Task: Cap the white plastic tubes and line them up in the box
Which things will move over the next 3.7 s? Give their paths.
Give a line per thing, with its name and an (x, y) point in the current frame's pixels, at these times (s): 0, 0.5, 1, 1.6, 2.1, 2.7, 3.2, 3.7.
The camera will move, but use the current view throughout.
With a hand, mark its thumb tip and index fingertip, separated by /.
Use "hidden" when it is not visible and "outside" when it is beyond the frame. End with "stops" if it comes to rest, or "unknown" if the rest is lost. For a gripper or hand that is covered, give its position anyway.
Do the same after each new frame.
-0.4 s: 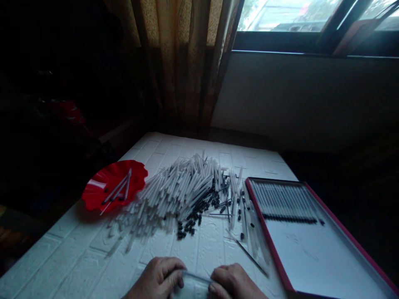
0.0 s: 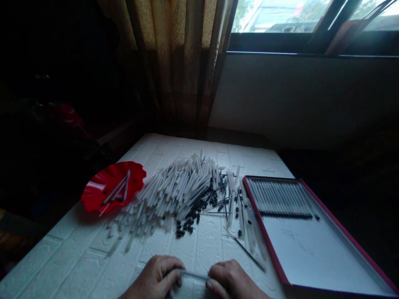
white plastic pen tube: (195, 276) (198, 271) (197, 277) (194, 275) (198, 268) (197, 269) (198, 278) (198, 283)
left hand: (187, 272)/(186, 282) (186, 267)/(190, 268) (184, 266)/(181, 283) (185, 263)/(181, 282) (182, 257)/(186, 257) (184, 259)/(184, 258) (188, 270)/(185, 288) (190, 277)/(190, 293)
right hand: (205, 282)/(215, 298) (209, 279)/(218, 295) (209, 285)/(216, 292) (209, 283)/(213, 289) (213, 275)/(213, 293) (212, 284)/(210, 288) (209, 291)/outside (209, 292)/outside

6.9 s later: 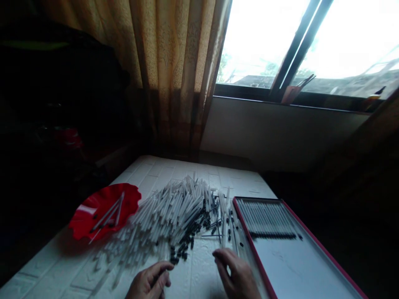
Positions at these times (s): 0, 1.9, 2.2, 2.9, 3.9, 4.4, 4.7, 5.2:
thin ink refill: hidden hidden (217, 212) (211, 250) (203, 253) (203, 244) hidden hidden
right hand: (220, 259)/(214, 258) (218, 230)/(213, 232) (218, 222)/(216, 226) (212, 258)/(213, 237) (207, 252)/(210, 237) (197, 254)/(216, 230) (195, 261)/(201, 238) (238, 257)/(230, 251)

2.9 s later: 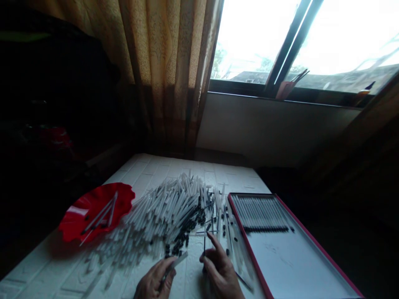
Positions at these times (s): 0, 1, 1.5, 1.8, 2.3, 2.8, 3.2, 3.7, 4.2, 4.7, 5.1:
white plastic pen tube: hidden (175, 265) (173, 264) (170, 264) (176, 261) (181, 265) (183, 268) (185, 271) (187, 274) stops
thin ink refill: (204, 248) (195, 251) (195, 242) hidden hidden hidden hidden hidden hidden hidden hidden
small black cap: hidden hidden hidden hidden hidden (217, 248) (199, 261) (198, 266) (199, 272) stops
right hand: (206, 256)/(207, 235) (199, 250)/(202, 234) (189, 252)/(208, 228) (186, 260)/(192, 237) (231, 253)/(224, 247) (217, 252)/(215, 248) (199, 263)/(198, 259) (199, 271)/(195, 266) (199, 270)/(200, 281) (202, 270)/(197, 268) (199, 266)/(203, 286)

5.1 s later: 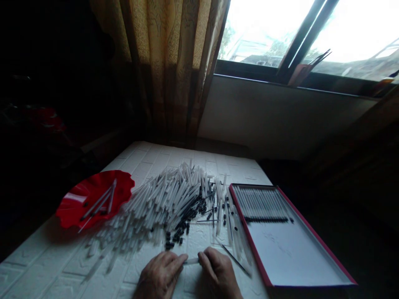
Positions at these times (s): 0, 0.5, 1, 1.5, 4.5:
left hand: (179, 270)/(188, 258) (181, 268)/(188, 256) (181, 269)/(188, 257) (181, 269)/(187, 257) (157, 262)/(164, 255)
right hand: (200, 253)/(203, 270) (203, 259)/(199, 257) (201, 249)/(203, 268) (202, 258)/(200, 263) unknown

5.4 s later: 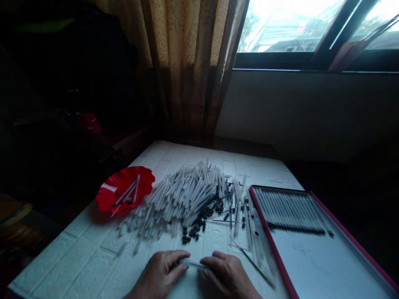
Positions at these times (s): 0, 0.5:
left hand: (183, 268)/(192, 261) (187, 270)/(193, 274)
right hand: (205, 269)/(199, 268) (203, 273)/(205, 280)

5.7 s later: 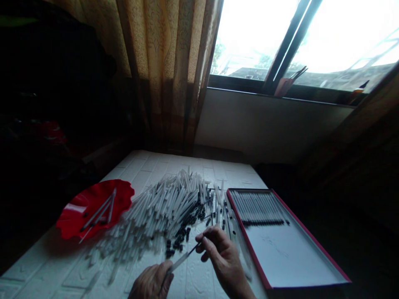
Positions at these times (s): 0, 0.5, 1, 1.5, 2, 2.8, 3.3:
white plastic pen tube: hidden (175, 262) (176, 261) (180, 264) (182, 266) (183, 267) (185, 271)
small black cap: hidden hidden (196, 231) (193, 259) (195, 258) (195, 263) (196, 268)
right hand: (203, 236)/(202, 238) (199, 236)/(188, 230) (198, 233)/(192, 233) (193, 260)/(190, 256) (198, 261)/(192, 258) (197, 263)/(191, 269) (197, 263)/(200, 279)

